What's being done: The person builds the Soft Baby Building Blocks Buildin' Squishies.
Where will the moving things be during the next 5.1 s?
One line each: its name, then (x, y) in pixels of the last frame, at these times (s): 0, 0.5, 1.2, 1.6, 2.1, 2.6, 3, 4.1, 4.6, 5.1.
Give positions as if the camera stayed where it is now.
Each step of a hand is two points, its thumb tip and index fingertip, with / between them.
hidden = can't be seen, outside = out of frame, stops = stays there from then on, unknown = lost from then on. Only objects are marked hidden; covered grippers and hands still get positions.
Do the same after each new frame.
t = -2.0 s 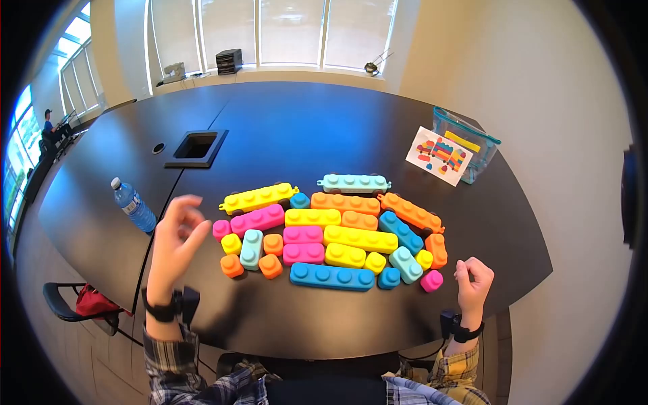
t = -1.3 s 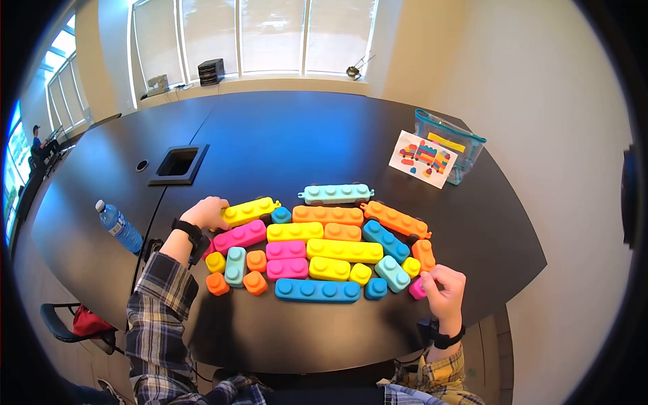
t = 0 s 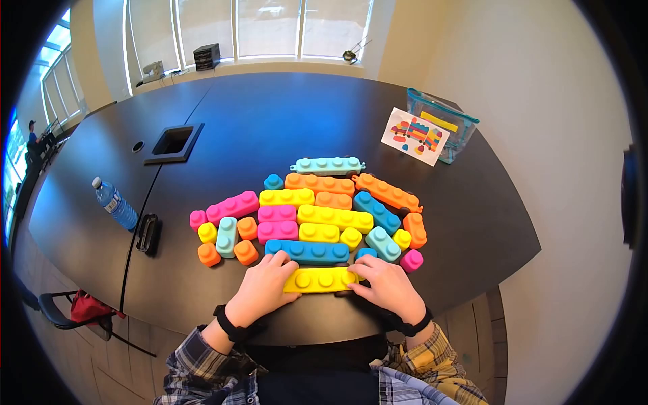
yellow wheeled train base: (320, 279) (322, 272) (316, 274) (308, 275) (307, 276) (309, 275) (310, 275) (310, 275) (307, 272) (307, 278)
pink one-stud block: (197, 220) (197, 220) (197, 220) (197, 219) (191, 217) (273, 266) (277, 272) stops
pink three-stud block: (232, 207) (232, 207) (232, 207) (232, 207) (232, 207) (232, 207) (232, 207) (233, 207) (274, 215) (329, 259)
right hand: (351, 283)/(352, 269) (349, 276)/(351, 264) (347, 275)/(346, 265) (347, 275)/(345, 264) (347, 276)/(346, 264) (347, 275)/(346, 264) (347, 276)/(345, 265) (347, 276)/(345, 265) (339, 266)/(339, 230) (339, 272)/(336, 243)

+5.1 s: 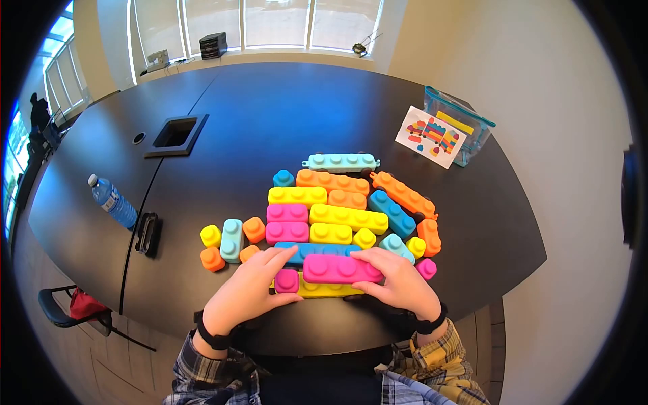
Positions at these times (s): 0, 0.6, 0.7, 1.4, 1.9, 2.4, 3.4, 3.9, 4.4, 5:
pink three-stud block: (342, 268) (334, 279) stops
yellow one-stud block: (211, 236) (211, 236) (211, 236) (211, 236) (211, 236) (211, 236) (210, 235) (274, 252) (303, 276) (302, 277)
left hand: (299, 292)/(298, 250) (292, 290)/(289, 270) (292, 290)/(289, 270) (297, 290)/(295, 267) (303, 290)/(302, 268) (284, 293)/(281, 267) (208, 239)/(204, 227) (268, 265)/(265, 240) (305, 286)/(307, 265) (300, 289)/(306, 265)
right hand: (353, 284)/(352, 253) (346, 293)/(344, 264) (346, 293)/(344, 265) (357, 288)/(360, 263) (355, 289)/(359, 268) (357, 291)/(359, 266) (358, 290)/(361, 265) (358, 290)/(360, 265) (353, 290)/(356, 266) (352, 289)/(354, 266)

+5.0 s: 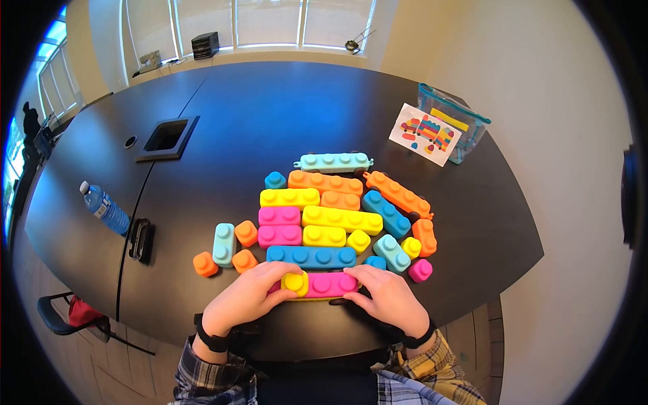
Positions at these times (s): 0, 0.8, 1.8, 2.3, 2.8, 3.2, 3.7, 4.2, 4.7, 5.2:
pink one-stud block: (275, 287) (275, 287) (274, 287) (274, 287) (276, 283) (277, 281) (275, 280) (276, 281) (276, 281) (263, 279)
light blue two-stud block: (224, 244) (224, 244) (328, 267) (337, 281) (336, 276) stops
left hand: (293, 294)/(299, 270) (222, 254)/(209, 246) (309, 285)/(313, 250) (287, 296)/(285, 268) (289, 290)/(284, 265) (290, 289)/(285, 263) (288, 287)/(284, 260) (297, 289)/(290, 255) (300, 285)/(290, 258) (258, 277)/(248, 238)
right hand: (346, 293)/(348, 269) (347, 294)/(348, 269) (341, 284)/(338, 244) (347, 295)/(344, 260) (342, 285)/(337, 258) (343, 283)/(337, 255) (341, 283)/(336, 256) (338, 285)/(337, 257) (347, 283)/(348, 255) (346, 282)/(348, 255)

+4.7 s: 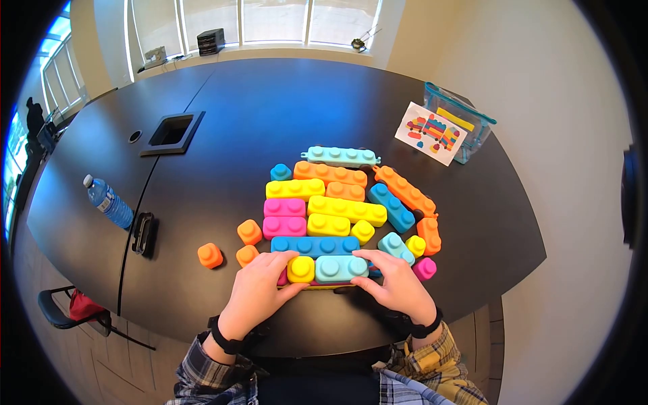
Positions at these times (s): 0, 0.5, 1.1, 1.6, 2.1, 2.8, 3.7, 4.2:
yellow wheeled train base: (318, 288) (312, 288) (309, 288) hidden hidden (305, 289) stops
pink one-stud block: (281, 276) (269, 274) stops
light blue two-stud block: (341, 268) (340, 269) (337, 269) (344, 270) (343, 269) (342, 270) (336, 281) (336, 281)
orange one-stud block: (210, 255) (210, 255) (228, 237) (322, 268) stops
orange one-stud block: (247, 255) (247, 255) (247, 255) (247, 255) (247, 255) (246, 255) (354, 266) (350, 264)
left hand: (304, 281)/(296, 253) (263, 272)/(254, 233) (231, 248)/(231, 221) (324, 283)/(328, 248) (320, 281)/(318, 245) (249, 262)/(247, 238) (287, 287)/(288, 254) (283, 285)/(286, 253)

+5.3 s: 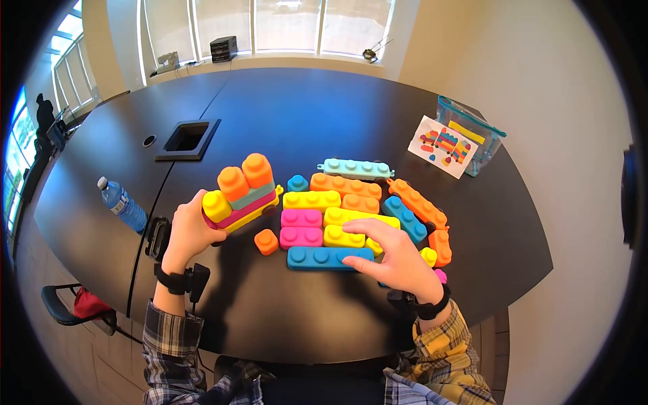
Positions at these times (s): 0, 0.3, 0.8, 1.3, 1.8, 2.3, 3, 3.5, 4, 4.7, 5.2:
light blue wheeled train base: (356, 169) (356, 169) (356, 169) (351, 170) (354, 178) (329, 293) (333, 290) stops
orange four-stud block: (346, 186) (346, 186) (346, 186) (346, 186) (346, 186) (346, 186) (346, 186) (346, 186) (346, 185) (344, 238) (338, 286)
left hand: (226, 227)/(214, 203) (229, 228)/(218, 205) (233, 234)/(219, 199) (267, 264)/(258, 253) (283, 271)/(270, 240) (303, 310)/(302, 276) (303, 306)/(301, 277) (305, 303)/(305, 275) (300, 299)/(304, 281) (291, 276)/(284, 232) (294, 298)/(292, 273)
right hand: (346, 258)/(348, 222) (353, 254)/(354, 229) (371, 170)/(372, 154) (370, 176)/(363, 161) (382, 199)/(377, 169) (354, 305)/(346, 279) (368, 294)/(368, 282) (390, 244)/(392, 226) (375, 189)/(378, 183) (388, 240)/(393, 226) (374, 289)/(381, 274)

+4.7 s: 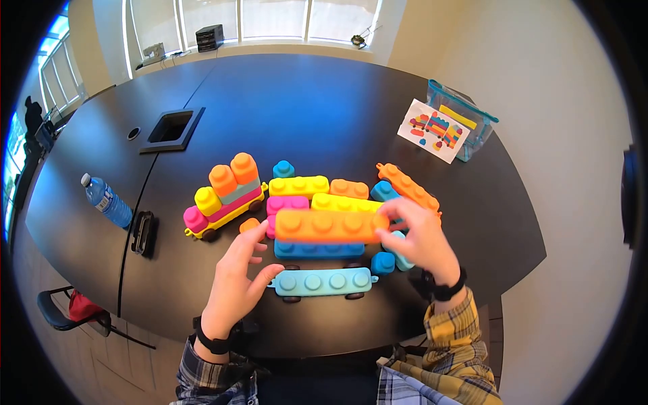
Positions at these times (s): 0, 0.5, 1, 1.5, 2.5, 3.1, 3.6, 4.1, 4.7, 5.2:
light blue wheeled train base: (322, 281) (322, 281) (325, 295) (322, 296) (324, 294) (323, 296) (323, 297) (323, 297) (319, 299) (314, 296)
orange four-stud block: (331, 227) (328, 278) (325, 281) (321, 281) (325, 280) (324, 282) (323, 282) (323, 283) (320, 282) (316, 279)
teal one-stud block: (283, 169) (283, 169) (283, 169) (283, 169) hidden (306, 164) (278, 279) stops
left hand: (278, 268)/(268, 222) (281, 290)/(279, 264) (280, 293)/(276, 268) (282, 288)/(277, 269) (293, 164)/(293, 167) (289, 166)/(298, 157) (273, 283)/(277, 265) (284, 283)/(284, 268) (287, 295)/(286, 262) (285, 290)/(284, 259)
right hand: (378, 227)/(383, 213) (365, 279)/(371, 263) (359, 284)/(364, 267) (356, 286)/(355, 264) (358, 286)/(356, 264) (359, 287)/(357, 264) (356, 287)/(356, 264) (357, 287)/(357, 264) (356, 281)/(354, 256) (323, 185)/(322, 174)

